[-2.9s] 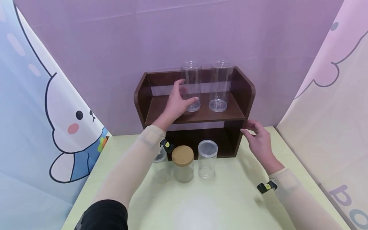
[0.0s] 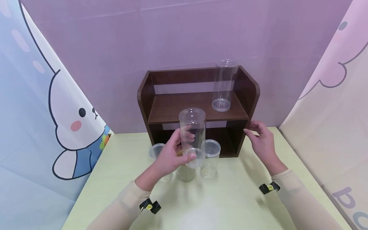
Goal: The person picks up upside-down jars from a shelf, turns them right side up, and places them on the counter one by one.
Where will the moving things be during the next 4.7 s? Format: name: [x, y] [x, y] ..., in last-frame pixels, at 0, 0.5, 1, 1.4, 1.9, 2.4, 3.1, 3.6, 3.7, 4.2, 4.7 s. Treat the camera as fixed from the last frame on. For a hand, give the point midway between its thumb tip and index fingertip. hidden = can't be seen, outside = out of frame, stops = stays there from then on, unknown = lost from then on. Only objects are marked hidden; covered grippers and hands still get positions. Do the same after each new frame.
tall clear plastic jar: [193, 138] [193, 142] [197, 148] [203, 154] [206, 157] [206, 158] [209, 158] [212, 151] [211, 151] [209, 148] [202, 147]
left hand: [192, 141] [193, 146] [196, 151] [201, 158] [203, 161] [204, 162] [205, 163] [202, 163] [200, 163] [195, 160] [183, 152]
right hand: [247, 128] [248, 127] [234, 132] [217, 137] [211, 142] [208, 143] [209, 143] [220, 134] [220, 133] [222, 134] [220, 143]

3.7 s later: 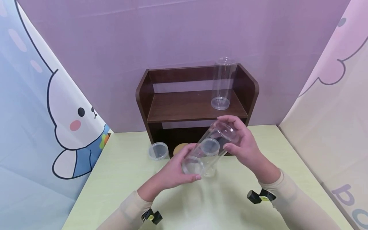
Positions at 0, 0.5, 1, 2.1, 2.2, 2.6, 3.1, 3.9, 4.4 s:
tall clear plastic jar: [210, 149] [208, 147] [201, 146] [197, 148] [198, 148] [200, 158] [202, 162] [204, 162] [210, 155]
left hand: [200, 162] [194, 158] [182, 151] [177, 145] [178, 146] [184, 154] [187, 157] [185, 154] [179, 153]
right hand: [219, 132] [221, 133] [219, 141] [216, 150] [216, 150] [208, 160] [203, 163] [206, 163] [213, 160]

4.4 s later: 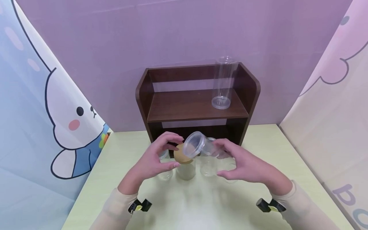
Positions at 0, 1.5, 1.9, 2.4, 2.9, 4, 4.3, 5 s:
tall clear plastic jar: [211, 155] [239, 135] [240, 134] [237, 138] [232, 147] [229, 154] stops
left hand: [180, 153] [157, 146] [155, 145] [154, 145] [154, 145] stops
right hand: [214, 160] [239, 140] [240, 138] [236, 142] [232, 150] [229, 156] stops

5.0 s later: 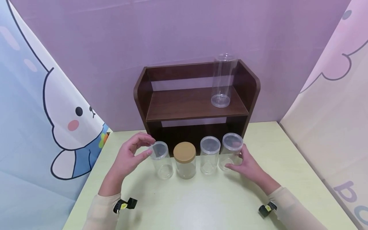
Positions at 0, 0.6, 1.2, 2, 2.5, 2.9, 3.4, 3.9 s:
left hand: [151, 146] [152, 146] [152, 146] [143, 129] [142, 118] stops
right hand: [229, 154] [244, 144] [243, 137] [243, 140] [243, 141] [243, 142] [238, 133] [231, 109]

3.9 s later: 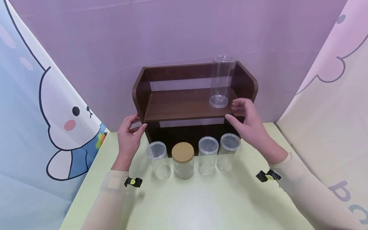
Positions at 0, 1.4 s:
right hand: [229, 110] [220, 88]

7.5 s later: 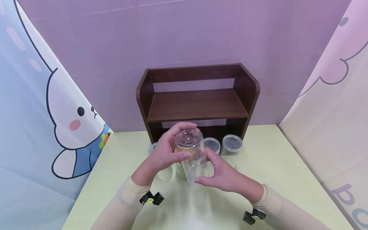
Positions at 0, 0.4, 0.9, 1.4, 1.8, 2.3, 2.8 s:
tall clear plastic jar: [193, 157] [192, 156] [191, 151] [199, 149] [199, 149] [200, 144] [200, 141]
left hand: [193, 140] [187, 139] [175, 142] [174, 148] [174, 151] [177, 150] [178, 148]
right hand: [193, 167] [195, 166] [203, 156] [209, 151] [211, 150] [215, 140] [222, 133]

